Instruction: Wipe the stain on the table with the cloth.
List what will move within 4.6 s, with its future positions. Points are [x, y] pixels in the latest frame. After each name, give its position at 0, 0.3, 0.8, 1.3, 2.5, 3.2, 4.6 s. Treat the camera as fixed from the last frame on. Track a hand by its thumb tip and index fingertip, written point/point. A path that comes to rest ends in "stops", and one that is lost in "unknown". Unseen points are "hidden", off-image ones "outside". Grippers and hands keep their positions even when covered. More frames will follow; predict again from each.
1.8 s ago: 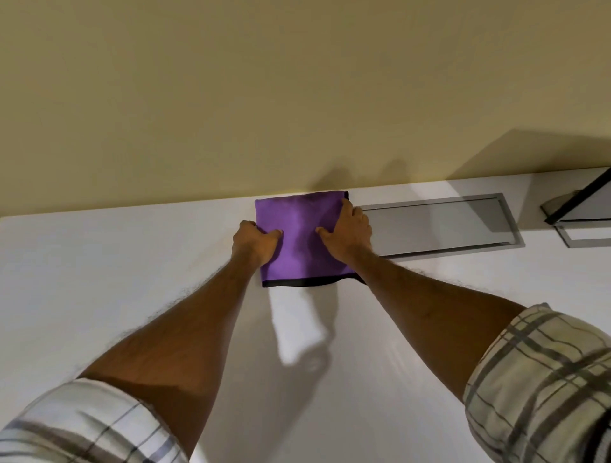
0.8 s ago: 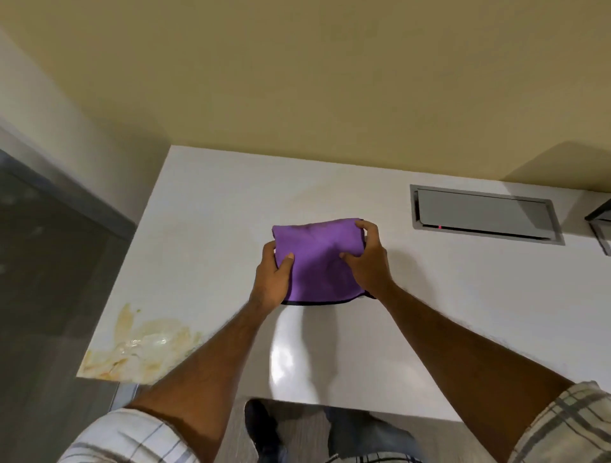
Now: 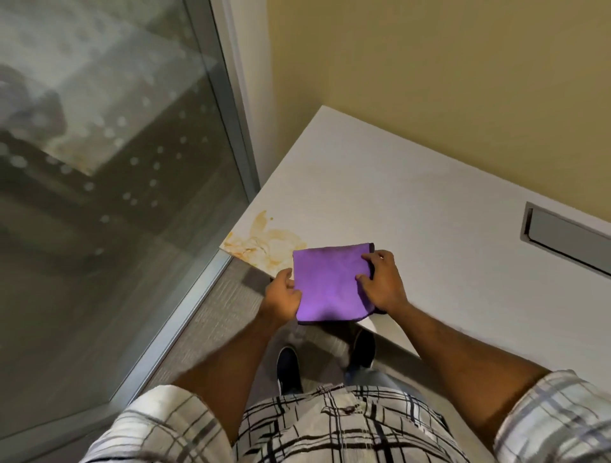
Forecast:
purple cloth with black trim: [332, 284] [332, 285] [337, 275] [343, 275] [329, 273] [304, 271] [314, 266]
left hand: [296, 291]/[290, 272] [281, 295]/[274, 278] [258, 325]/[246, 311] [269, 312]/[253, 296] [219, 332]/[211, 317] [208, 337]/[202, 327] [207, 343]/[200, 324]
right hand: [360, 277]/[364, 259] [333, 285]/[343, 259] [299, 308]/[303, 260] [315, 282]/[313, 258] [298, 268]/[314, 250] [274, 286]/[285, 255] [292, 265]/[308, 248]

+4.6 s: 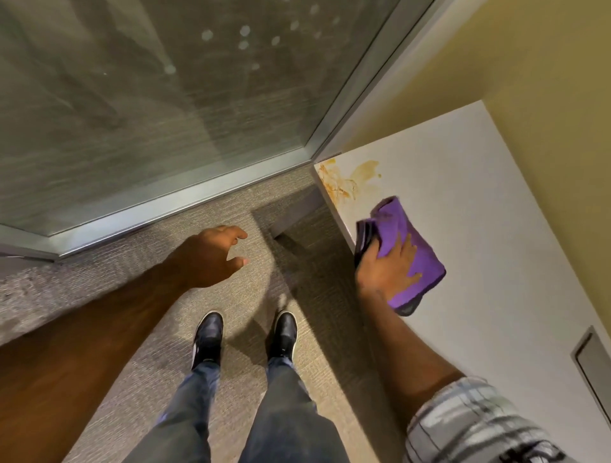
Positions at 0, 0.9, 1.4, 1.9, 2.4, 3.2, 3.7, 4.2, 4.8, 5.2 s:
purple cloth with black trim: [398, 256] [398, 202] [385, 191] [385, 188] [357, 169] [344, 204] [372, 255] [341, 193] [405, 304] [405, 291]
left hand: [245, 259]/[244, 233] [248, 270]/[248, 246] [241, 269]/[248, 246] [217, 277]/[221, 252] [213, 270]/[212, 246] [207, 290]/[208, 269] [218, 279]/[219, 259] [236, 283]/[236, 265] [271, 275]/[272, 257] [268, 280]/[269, 259]
right hand: [378, 239]/[398, 233] [373, 174]/[397, 170] [359, 167]/[379, 159] [356, 164]/[377, 159] [323, 153]/[342, 142] [326, 230]/[311, 206] [349, 272]/[338, 236] [316, 216]/[309, 185] [382, 328]/[382, 293] [366, 304]/[389, 264]

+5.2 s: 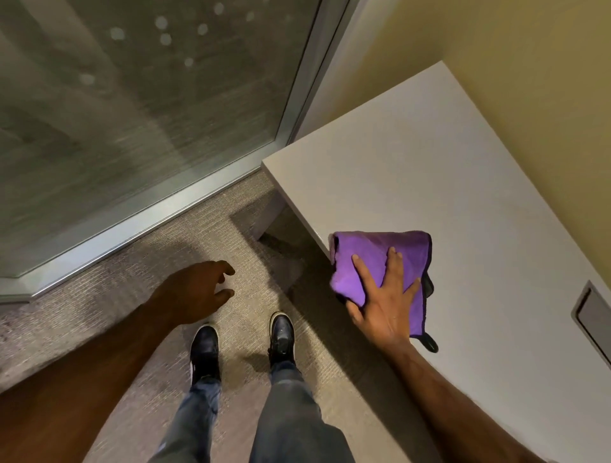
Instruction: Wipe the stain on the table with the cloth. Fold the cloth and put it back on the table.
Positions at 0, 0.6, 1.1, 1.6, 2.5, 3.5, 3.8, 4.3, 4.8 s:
purple cloth with black trim: [382, 279] [345, 205] [329, 148] [294, 164] [368, 304] [561, 325] outside outside outside
left hand: [233, 291]/[233, 269] [227, 292]/[226, 270] [218, 301]/[217, 281] [216, 309]/[216, 288] [293, 328]/[285, 306] [590, 332]/[588, 318] outside outside outside
right hand: [345, 298]/[361, 253] [296, 218]/[326, 175] [284, 142]/[301, 129] [271, 205]/[252, 176] [340, 331]/[336, 306] [470, 372]/[544, 344] [570, 361]/outside outside outside

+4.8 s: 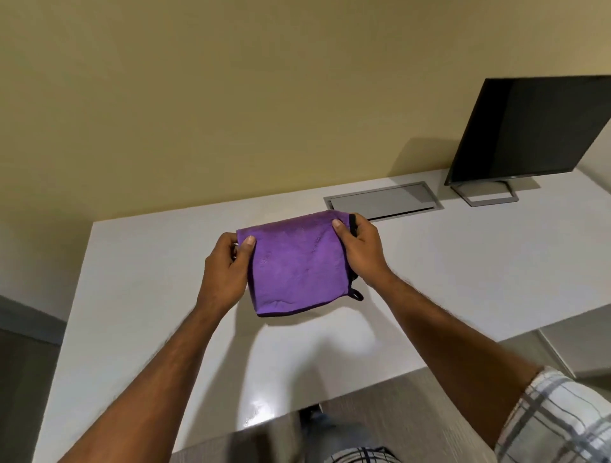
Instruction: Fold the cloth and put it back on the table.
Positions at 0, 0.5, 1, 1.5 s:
purple cloth with black trim: [298, 264] [304, 213] stops
left hand: [250, 236]/[250, 247] [273, 190]/[270, 201] [279, 204]/[268, 196] [303, 239]/[291, 219]
right hand: [336, 221]/[335, 225] [329, 187]/[330, 197] [317, 192]/[326, 184] [301, 228]/[303, 211]

